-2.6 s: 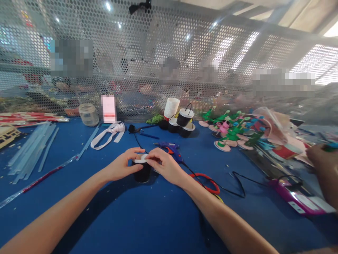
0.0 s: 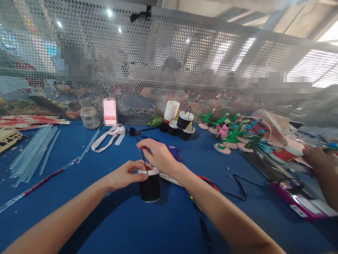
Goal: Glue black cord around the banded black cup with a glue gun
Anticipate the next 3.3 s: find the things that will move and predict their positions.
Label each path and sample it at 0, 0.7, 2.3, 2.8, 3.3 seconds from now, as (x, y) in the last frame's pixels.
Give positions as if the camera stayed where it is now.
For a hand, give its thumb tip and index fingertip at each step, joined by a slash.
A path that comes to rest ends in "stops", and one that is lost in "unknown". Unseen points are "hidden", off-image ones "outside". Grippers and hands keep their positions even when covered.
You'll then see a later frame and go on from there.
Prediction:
black cup with white band: (149, 186) hidden (145, 168) stops
short black cord: (144, 161) hidden (138, 156) (139, 158) (139, 158)
blue glue gun: (174, 152) (171, 149) (167, 173) (170, 172) (171, 171)
right hand: (146, 150)/(137, 151) (175, 155)/(175, 150) (163, 179)/(164, 182) (164, 178)/(165, 180) (165, 177)/(168, 182)

